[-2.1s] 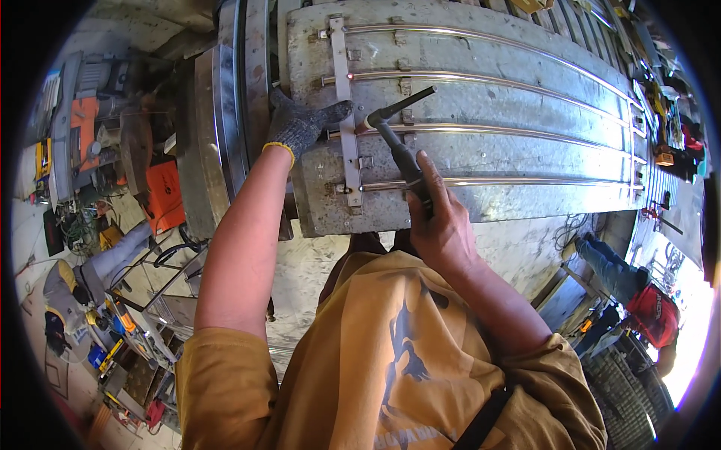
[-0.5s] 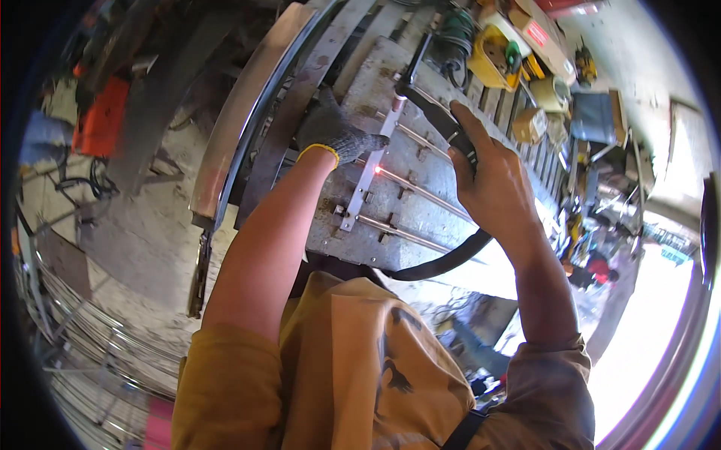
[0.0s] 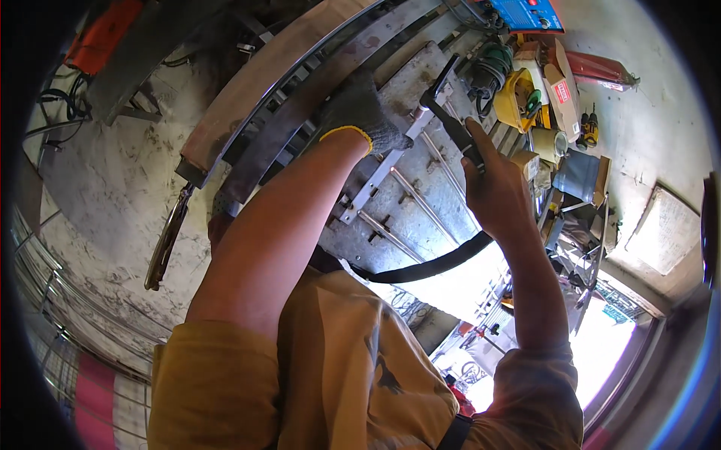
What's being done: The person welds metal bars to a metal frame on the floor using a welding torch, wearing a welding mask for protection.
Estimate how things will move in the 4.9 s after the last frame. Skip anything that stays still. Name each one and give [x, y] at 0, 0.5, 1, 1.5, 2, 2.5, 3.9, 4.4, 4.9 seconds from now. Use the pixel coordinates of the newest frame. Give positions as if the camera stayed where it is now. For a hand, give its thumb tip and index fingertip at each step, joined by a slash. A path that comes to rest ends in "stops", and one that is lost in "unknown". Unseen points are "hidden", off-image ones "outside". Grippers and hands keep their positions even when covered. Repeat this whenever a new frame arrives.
black TIG welding torch: [457, 133] [451, 134] [451, 134] [454, 137] [443, 176] [425, 178] [463, 266] [405, 357] [340, 353]
left hand: [407, 130]/[364, 69] [407, 127]/[365, 70] [395, 123]/[369, 70] [401, 126]/[366, 66] [391, 132]/[369, 71] [382, 133]/[368, 85] [401, 132]/[378, 57] [366, 91]/[355, 69] [304, 219]/[296, 221]
right hand: [465, 165]/[471, 120] [464, 167]/[466, 124] [460, 165]/[464, 126] [462, 171]/[472, 126] [456, 216]/[461, 169] [442, 218]/[442, 168] [451, 300]/[500, 266] [386, 370]/[427, 364] [325, 355]/[329, 360]

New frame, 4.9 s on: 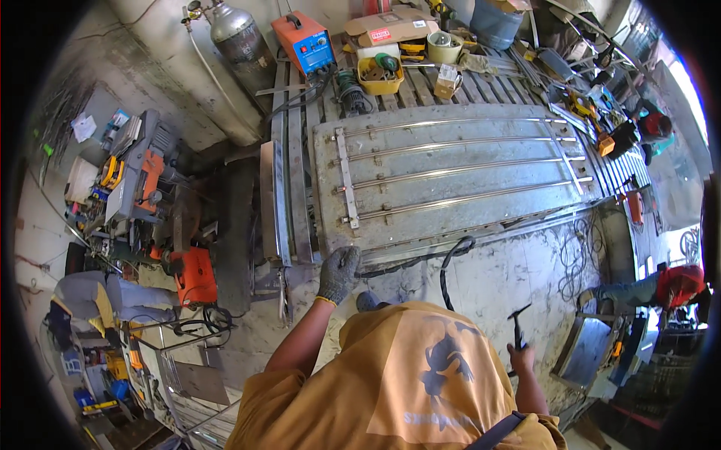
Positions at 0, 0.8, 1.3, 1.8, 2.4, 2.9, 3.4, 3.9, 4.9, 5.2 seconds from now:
black TIG welding torch: [518, 335] [566, 322] [645, 308] [666, 234] [616, 171] [595, 174] [605, 171] stops
flat steel bar with holes: [561, 155] [561, 155] [561, 155] [548, 166] [545, 164] [555, 161] [554, 161] [564, 157] stops
left hand: [355, 250]/[357, 257] [464, 265]/[458, 263] [547, 199]/[535, 186] [549, 164]/[535, 162] [537, 154]/[525, 155] [547, 149]/[544, 158] [547, 147]/[538, 153] [553, 145]/[543, 150] [551, 147]/[538, 151] [554, 151]/[543, 151]
right hand: [507, 347]/[518, 350] [553, 333]/[561, 336] [630, 313]/[635, 320] [659, 246]/[667, 246] [610, 188]/[614, 187] [590, 191]/[594, 190] [579, 179]/[579, 178] [568, 183]/[566, 184] stops

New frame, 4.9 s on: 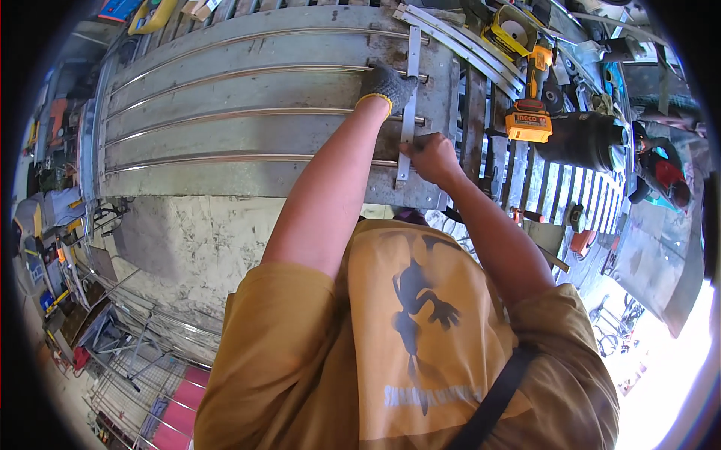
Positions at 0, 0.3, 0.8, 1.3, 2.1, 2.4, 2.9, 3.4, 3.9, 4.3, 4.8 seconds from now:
black TIG welding torch: [489, 169] [489, 169] [489, 169] [489, 169] [489, 169] [489, 169] [489, 169] [489, 169] [489, 169] [485, 172] [524, 181]
flat steel bar with holes: [410, 106] [408, 102] [405, 105] [407, 103] [399, 93] [404, 94] [406, 102] [407, 102] [407, 98] [404, 101] [402, 103]
left hand: [411, 81]/[389, 79] [413, 89]/[399, 83] [410, 96]/[396, 96] [406, 87]/[385, 81] [402, 65]/[383, 56] [409, 67]/[390, 61] [414, 92]/[394, 61] [403, 129]/[393, 65] [402, 124]/[391, 64] [407, 72]/[382, 54] [405, 66]/[384, 58]
right hand: [395, 148]/[413, 152] [397, 143]/[414, 150] [392, 155]/[417, 153] [395, 153]/[414, 148] [381, 147]/[398, 152] [392, 155]/[393, 156] [406, 158]/[426, 165] [385, 162]/[406, 152] [387, 161]/[407, 151] [468, 189]/[489, 177] [510, 229]/[528, 206]

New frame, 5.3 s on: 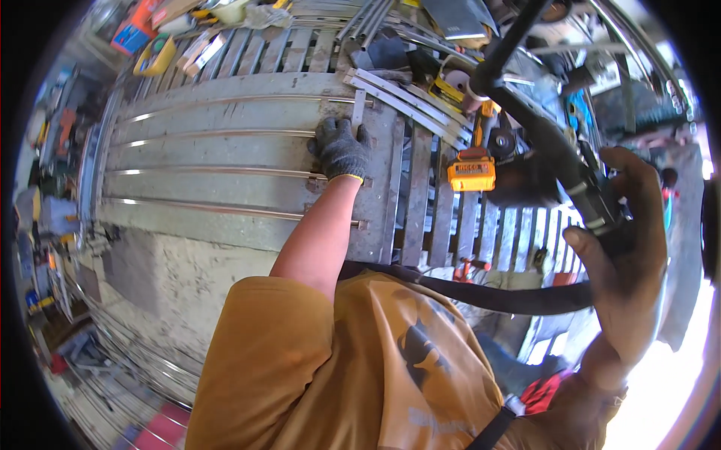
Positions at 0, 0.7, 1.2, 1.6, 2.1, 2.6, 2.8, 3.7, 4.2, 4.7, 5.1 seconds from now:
black TIG welding torch: [569, 169] [359, 74] [354, 80] [354, 82] [354, 83] [354, 83] [355, 84] [353, 89] [387, 90] [400, 105] [396, 106]
flat steel bar with holes: [354, 152] [362, 151] [363, 152] [364, 152] [365, 153] [365, 153] [362, 153] [365, 154] [347, 166] stops
left hand: [359, 127]/[343, 123] [370, 136]/[366, 120] [372, 134]/[366, 118] [372, 134]/[366, 116] [371, 134]/[367, 118] [372, 134]/[368, 117] [370, 133]/[367, 118] [374, 140]/[369, 125] [365, 140]/[360, 120] [359, 147]/[355, 120] [355, 144]/[353, 126]
right hand: [568, 239]/[606, 148] [401, 85]/[373, 55] [389, 87]/[367, 65] [389, 89]/[368, 68] [394, 91]/[368, 70] [392, 92]/[370, 70] [395, 94]/[372, 73] [390, 102]/[372, 80] [406, 117]/[403, 77] [401, 141]/[412, 107] [394, 157]/[405, 113]

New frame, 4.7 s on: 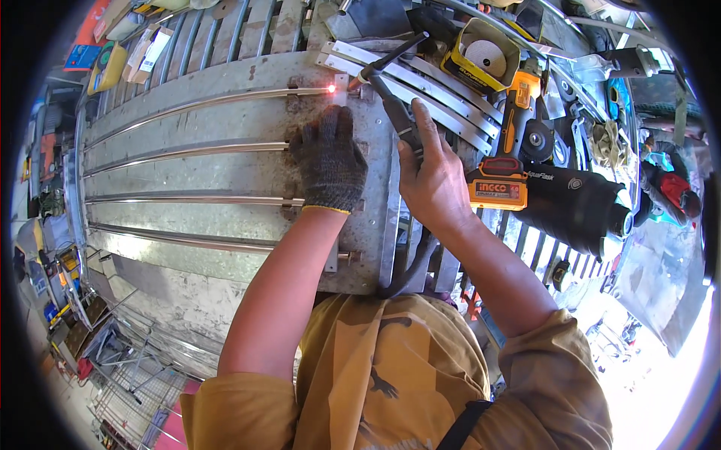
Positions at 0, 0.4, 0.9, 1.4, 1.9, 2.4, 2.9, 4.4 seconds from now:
black TIG welding torch: [399, 116] [389, 118] [390, 117] [400, 120] [441, 180] [398, 299] [383, 296] [377, 286]
left hand: [352, 145]/[344, 111] [346, 143]/[341, 120] [346, 139]/[341, 129] [346, 141]/[341, 113] [362, 132]/[347, 106] [343, 187]/[306, 175] [341, 181]/[302, 148] [351, 184]/[326, 160]
right hand: [404, 149]/[421, 99] [396, 168]/[411, 108] [397, 164]/[408, 111] [402, 157]/[448, 106] [438, 217]/[494, 172] [395, 326]/[427, 296] [380, 321]/[403, 294] [378, 317]/[391, 291]

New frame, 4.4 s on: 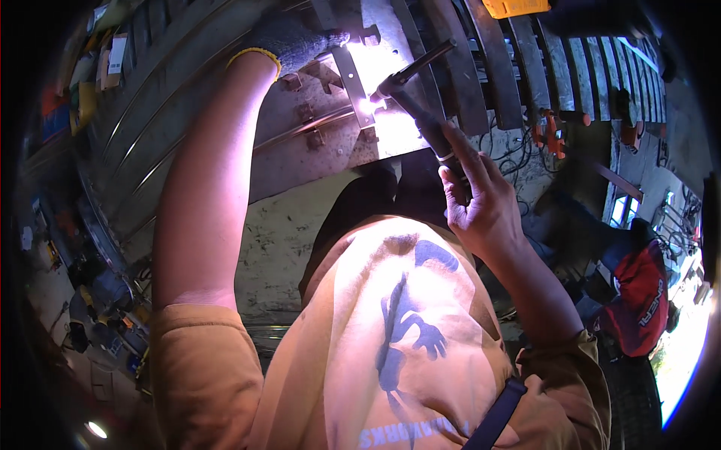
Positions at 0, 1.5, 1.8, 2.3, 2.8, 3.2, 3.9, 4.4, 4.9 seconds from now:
black TIG welding torch: [431, 128] [387, 117] [388, 117] [389, 117] [401, 80] [441, 16] [391, 8] [379, 12] [379, 16]
left hand: [356, 42]/[321, 38] [352, 22]/[312, 25] [333, 18]/[318, 18] [331, 18]/[315, 19] [337, 30]/[295, 32] [335, 26]/[240, 33] [323, 45]/[236, 35] unknown
right hand: [448, 176]/[451, 124] [443, 157]/[389, 110] [446, 154]/[387, 116] [452, 156]/[387, 118] [450, 128]/[402, 38] [471, 65]/outside [407, 41]/outside [403, 63]/outside [404, 71]/[394, 5]

